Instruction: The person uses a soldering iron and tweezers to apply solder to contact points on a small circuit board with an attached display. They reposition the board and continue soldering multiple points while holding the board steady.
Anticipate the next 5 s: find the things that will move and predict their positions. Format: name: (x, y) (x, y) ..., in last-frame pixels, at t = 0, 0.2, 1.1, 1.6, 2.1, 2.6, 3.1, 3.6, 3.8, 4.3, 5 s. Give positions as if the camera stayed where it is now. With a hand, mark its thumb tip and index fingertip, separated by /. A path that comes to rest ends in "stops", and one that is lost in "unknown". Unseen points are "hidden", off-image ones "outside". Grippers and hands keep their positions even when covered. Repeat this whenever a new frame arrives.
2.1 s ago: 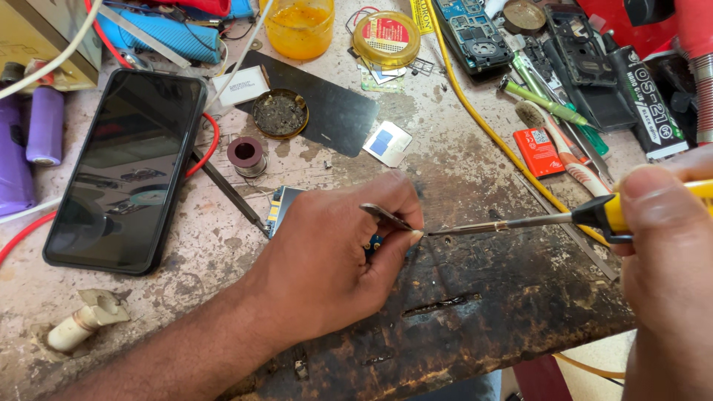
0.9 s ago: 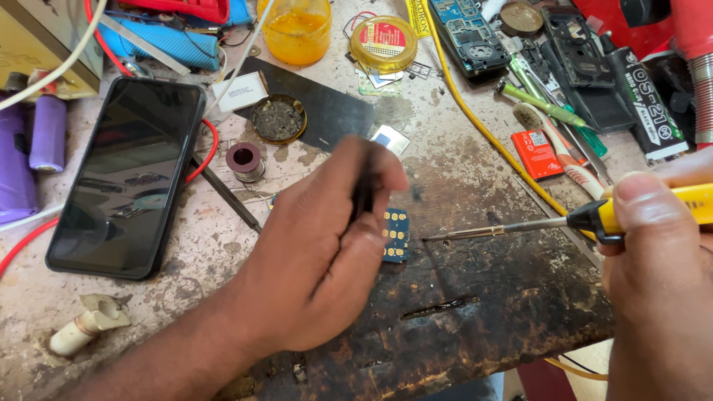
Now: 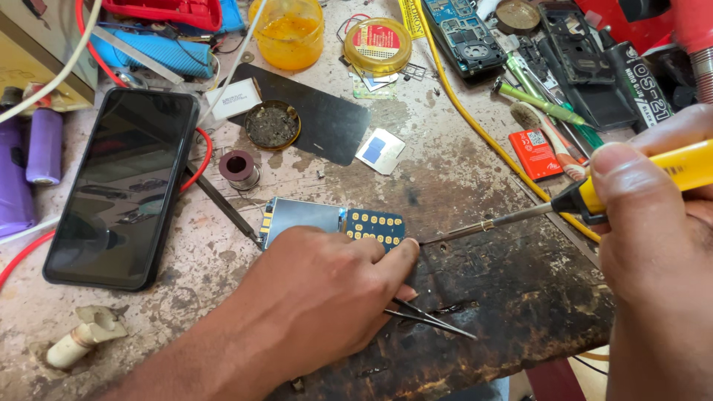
yellow-handled soldering iron: (568, 200) (563, 197) (565, 194) (562, 196) (572, 196) (565, 199) (585, 200) (590, 236) (584, 234) (647, 190) (544, 372)
black metal tweezers: (421, 317) (422, 317) (423, 319) (423, 321) (426, 322) (424, 319) (430, 319) (305, 114) (345, 114) (318, 156) (367, 212)
left hand: (403, 292)/(393, 265) (404, 290)/(388, 267) (387, 296)/(397, 246) (398, 295)/(399, 245) (397, 294)/(399, 246) (403, 290)/(391, 265) (410, 291)/(388, 277) (329, 183)/(337, 174) (356, 187)/(370, 166) (382, 211)/(375, 183) (404, 251)/(395, 218)
right hand: (612, 161)/(626, 166) (605, 158)/(616, 168) (616, 159)/(608, 172) (622, 155)/(606, 175) (631, 152)/(608, 182) (633, 166)/(609, 194) (667, 187)/(634, 208) (650, 198)/(621, 222) (639, 203)/(622, 225) (691, 238)/(654, 244) (644, 347)/(612, 348)

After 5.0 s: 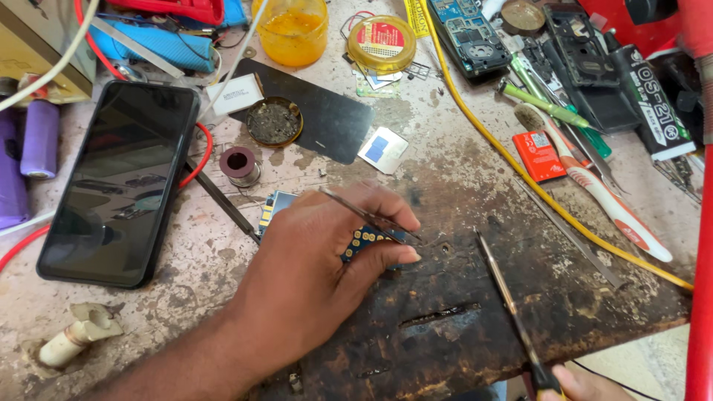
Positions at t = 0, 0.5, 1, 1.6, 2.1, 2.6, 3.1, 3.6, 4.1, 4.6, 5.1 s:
yellow-handled soldering iron: (541, 376) (600, 370) (617, 354) (619, 352) (661, 311) (600, 236) (587, 238) stops
black metal tweezers: (371, 216) (371, 205) (368, 202) (366, 199) (379, 215) stops
right hand: (641, 354)/(610, 354) (628, 364)/(593, 364) (659, 346)/(590, 356) (657, 347)/(594, 351) (694, 317)/(643, 265) (672, 251)/(644, 187) (652, 244)/(639, 184) (646, 242)/(644, 184) (638, 239)/(644, 185) (629, 236)/(646, 188) (621, 236)/(647, 193)

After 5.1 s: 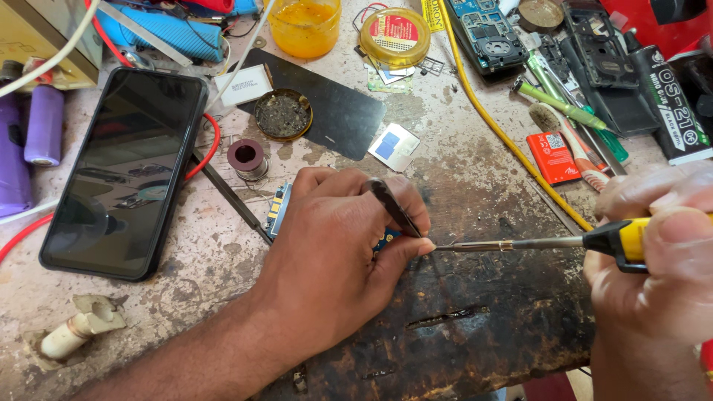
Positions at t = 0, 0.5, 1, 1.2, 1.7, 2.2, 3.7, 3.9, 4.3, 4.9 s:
yellow-handled soldering iron: (599, 241) (605, 238) (600, 238) (607, 238) (605, 238) (610, 272) (603, 262) (598, 261) (599, 242) (596, 241)
black metal tweezers: (396, 209) (395, 208) (394, 210) (395, 210) (394, 209) (384, 192) (381, 185) (381, 186) (384, 189) (388, 193)
left hand: (424, 249)/(415, 230) (424, 249)/(415, 230) (423, 250)/(413, 230) (422, 250)/(413, 230) (424, 248)/(414, 229) (420, 239)/(405, 221) (418, 234)/(401, 217) (419, 234)/(400, 217) (421, 237)/(404, 219) (420, 239)/(409, 224)
right hand: (641, 241)/(671, 197) (633, 239)/(671, 199) (627, 236)/(675, 203) (623, 234)/(678, 203) (617, 238)/(680, 213) (596, 265)/(665, 254) (588, 254)/(658, 258) (597, 253)/(660, 254) (618, 238)/(664, 237) (644, 231)/(655, 233)

